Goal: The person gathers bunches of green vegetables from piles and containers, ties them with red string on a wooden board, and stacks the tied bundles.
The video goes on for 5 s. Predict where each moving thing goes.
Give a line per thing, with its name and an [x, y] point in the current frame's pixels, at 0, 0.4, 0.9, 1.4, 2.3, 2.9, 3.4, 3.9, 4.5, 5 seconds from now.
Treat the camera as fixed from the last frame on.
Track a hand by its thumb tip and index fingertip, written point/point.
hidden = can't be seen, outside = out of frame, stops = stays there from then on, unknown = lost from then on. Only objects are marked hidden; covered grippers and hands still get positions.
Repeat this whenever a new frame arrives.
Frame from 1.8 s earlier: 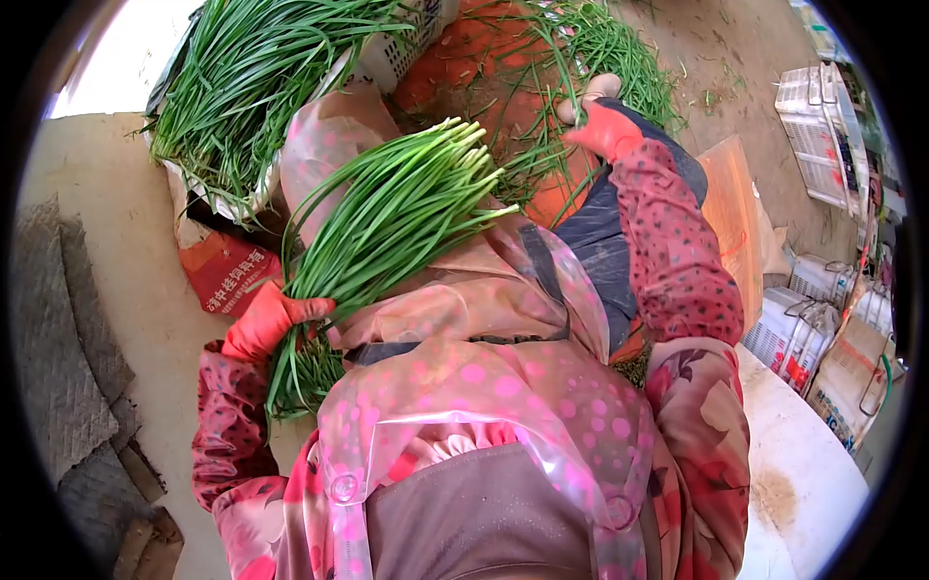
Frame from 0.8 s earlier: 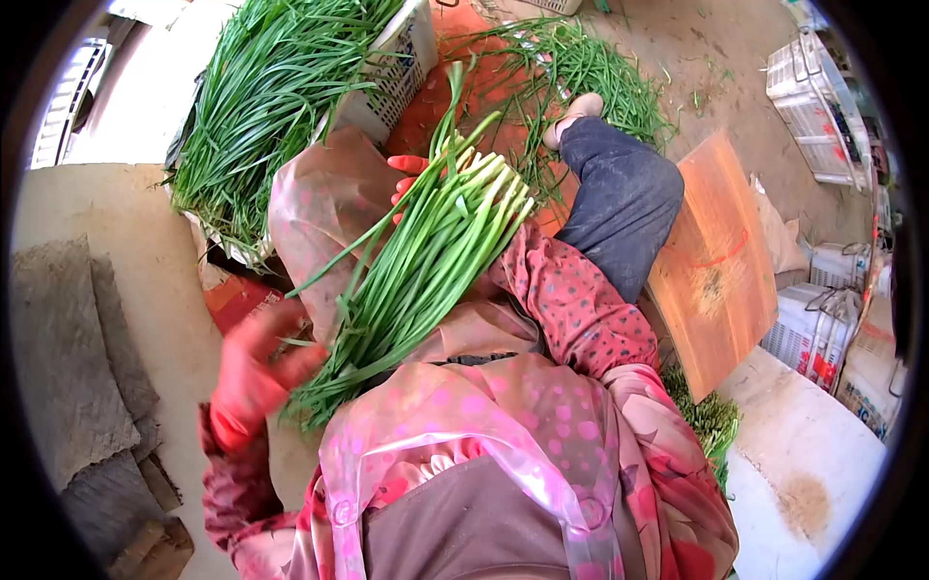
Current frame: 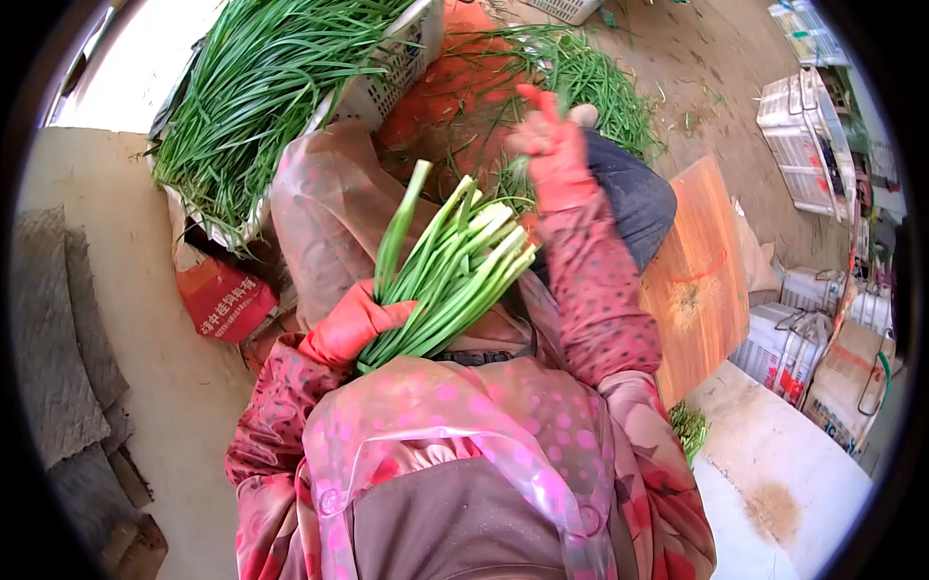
bunch of green chives: [438, 283] [398, 269] [405, 273] [403, 279] [429, 275] [408, 277] [422, 270] [405, 283] [396, 305] [397, 300]
left hand: [417, 305]/[425, 293] [377, 264]/[393, 261] [365, 263]/[401, 267] [366, 259]/[408, 266] [412, 306]/[424, 278] [381, 284]/[398, 269] [414, 286]/[434, 280] [390, 234]/[387, 212] [421, 219]/[405, 221] [425, 204]/[423, 191]
right hand: [551, 94]/[518, 91] [431, 242]/[437, 208] [497, 187]/[503, 179] [443, 233]/[444, 215] [475, 147]/[472, 148] [490, 139]/[496, 132] [452, 162]/[421, 138] [444, 160]/[431, 159] [442, 163]/[433, 168] [448, 159]/[439, 170]

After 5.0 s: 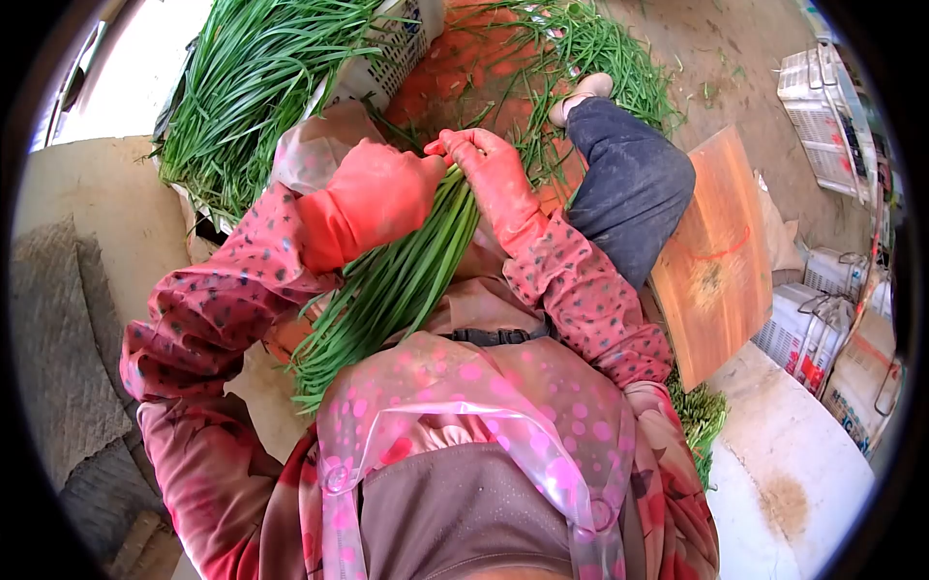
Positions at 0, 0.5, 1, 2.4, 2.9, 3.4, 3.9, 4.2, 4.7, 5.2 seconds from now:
bunch of green chives: [399, 283] [393, 291] [485, 168] [802, 135] [761, 261] [658, 341] [218, 269] stops
bunch of green chives: hidden hidden hidden hidden hidden hidden hidden [217, 84] [192, 100] [191, 113]
left hand: [423, 183]/[420, 170] [439, 60]/[424, 55] [418, 279]/[425, 244] [261, 50]/[305, 22] [399, 133]/[424, 122] [220, 219]/[227, 202] [187, 173]/[151, 146] [194, 170]/[180, 146] [160, 173]/[156, 174] [162, 191]/[150, 187]
right hand: [445, 136]/[436, 147] [452, 155]/[421, 185] outside [755, 155]/[770, 106] [720, 273]/[737, 257] [719, 201]/[736, 178] [635, 134]/[642, 104] [626, 119]/[632, 97] [193, 177]/[216, 175] [233, 132]/[232, 149]

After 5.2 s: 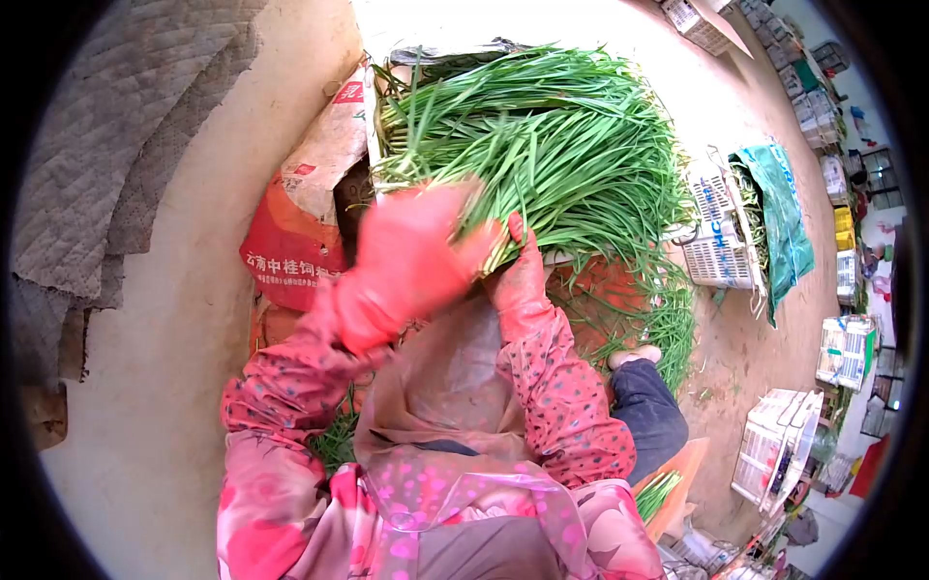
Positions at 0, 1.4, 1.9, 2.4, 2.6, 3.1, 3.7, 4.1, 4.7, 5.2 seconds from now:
bunch of green chives: [544, 181] [553, 214] [557, 219] [573, 230] [572, 225] [602, 225] [773, 330] [665, 350] [688, 349] [622, 338]
left hand: [494, 230]/[473, 191] [471, 249]/[463, 226] [507, 252]/[496, 255] [444, 193]/[413, 163] [505, 261]/[499, 229] [569, 291]/[575, 255] [494, 203]/[495, 154] [637, 390]/[632, 405] [628, 381]/[640, 359] [583, 371]/[583, 351]
right hand: [518, 217]/[486, 212] [540, 257]/[512, 251] [542, 261]/[521, 261] [563, 281]/[537, 274] [567, 274]/[534, 270] [580, 271]/[560, 265] [742, 392]/[712, 355] [637, 411]/[615, 395] [651, 364]/[664, 337] [609, 342]/[614, 336]

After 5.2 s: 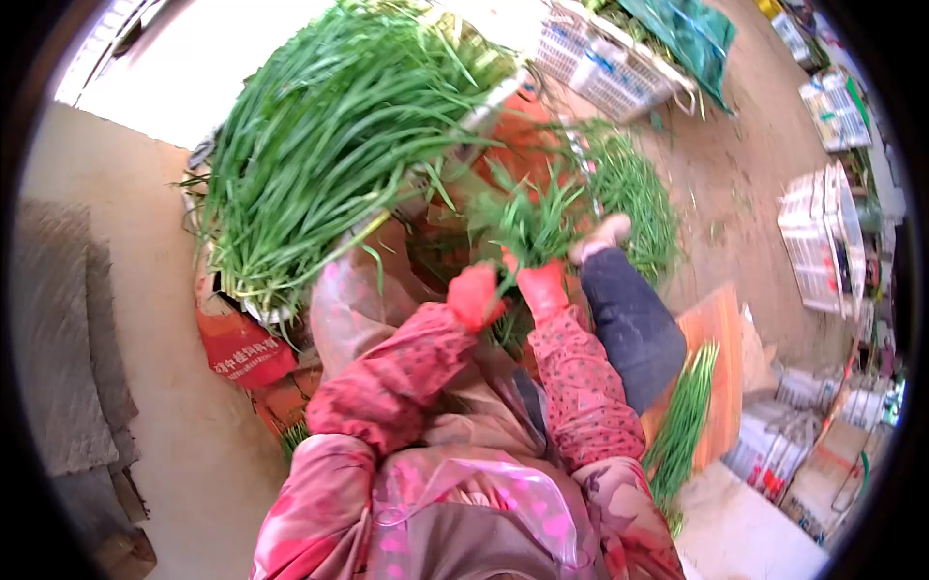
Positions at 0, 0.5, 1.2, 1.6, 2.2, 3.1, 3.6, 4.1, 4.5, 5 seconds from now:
bunch of green chives: [525, 239] [497, 377] [397, 381] [401, 409] [376, 359] [385, 364] [389, 367] [401, 381] [410, 392] [391, 366]
left hand: [505, 299]/[495, 277] [502, 298]/[527, 317] [379, 463]/[386, 439] [367, 501]/[375, 455] [340, 430]/[343, 413] [342, 436]/[346, 420] [344, 427]/[345, 400] [337, 427]/[342, 402] [336, 430]/[350, 401] [330, 418]/[327, 389]
right hand: [507, 255]/[513, 244] [492, 361]/[483, 326] [481, 322]/[481, 328] [518, 311]/[532, 284] [467, 334]/[459, 334] [471, 355]/[461, 343] [452, 320]/[452, 284] [543, 280]/[555, 264] [481, 289]/[479, 282] [453, 306]/[453, 301]

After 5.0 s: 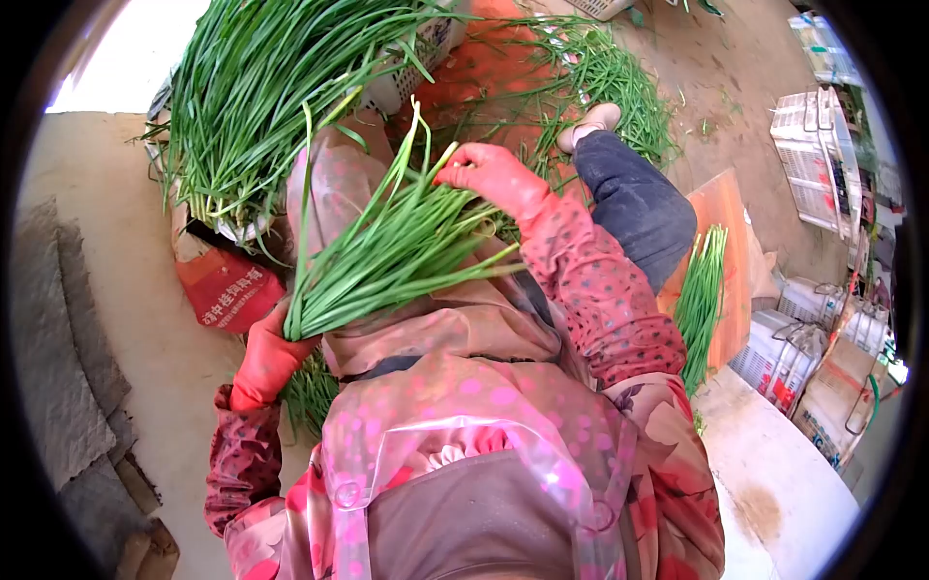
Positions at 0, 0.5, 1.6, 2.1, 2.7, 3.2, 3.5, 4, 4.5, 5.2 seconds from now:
bunch of green chives: [380, 258] [374, 263] [383, 269] [386, 266] [382, 276] [389, 275] [389, 281] [396, 286] [385, 278] [384, 259]
left hand: [319, 329]/[313, 297] [326, 330]/[325, 302] [322, 333]/[319, 306] [329, 336]/[325, 312] [357, 361]/[335, 322] [358, 364]/[335, 322] [348, 363]/[332, 319] [334, 353]/[334, 314] [340, 364]/[345, 346] [350, 359]/[353, 351]
right hand: [443, 178]/[442, 175] [434, 213]/[417, 191] [431, 196]/[440, 186] [513, 145]/[530, 144] [427, 229]/[435, 220] [552, 155]/[556, 145] [423, 193]/[412, 176] [437, 213]/[425, 194] [538, 143]/[536, 141] [548, 133]/[540, 133]

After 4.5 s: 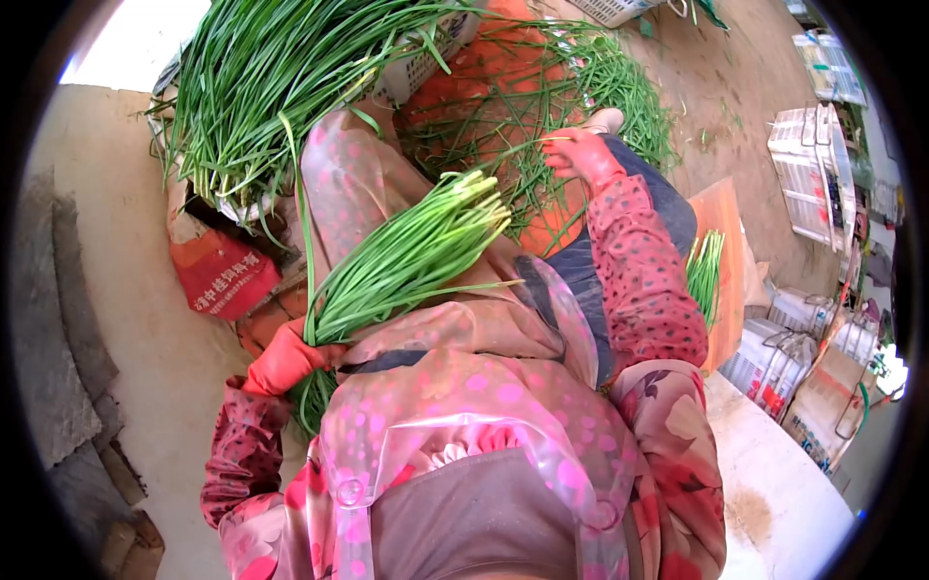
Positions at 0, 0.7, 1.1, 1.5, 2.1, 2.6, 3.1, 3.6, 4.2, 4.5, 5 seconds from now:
bunch of green chives: [392, 264] [394, 244] [389, 247] [383, 250] [484, 268] [458, 283] [495, 292] [452, 288] [440, 277] [431, 266] [438, 275]
left hand: [343, 351]/[348, 333] [354, 345]/[357, 338] [347, 352]/[349, 344] [347, 360]/[351, 348] [414, 351]/[419, 332] [398, 291]/[363, 198] [468, 329]/[483, 290] [430, 312]/[451, 280] [423, 280]/[437, 263] [412, 272]/[423, 254] [427, 285]/[431, 258]
right hand: [547, 141]/[545, 139] [562, 129]/[552, 130] [541, 141]/[536, 155] [546, 175]/[546, 177] [493, 150]/[436, 156] [516, 161]/[458, 178] [630, 122]/[610, 123] [520, 256]/[510, 265] [562, 151]/[556, 118] [482, 150]/[500, 130] [493, 156]/[491, 154]

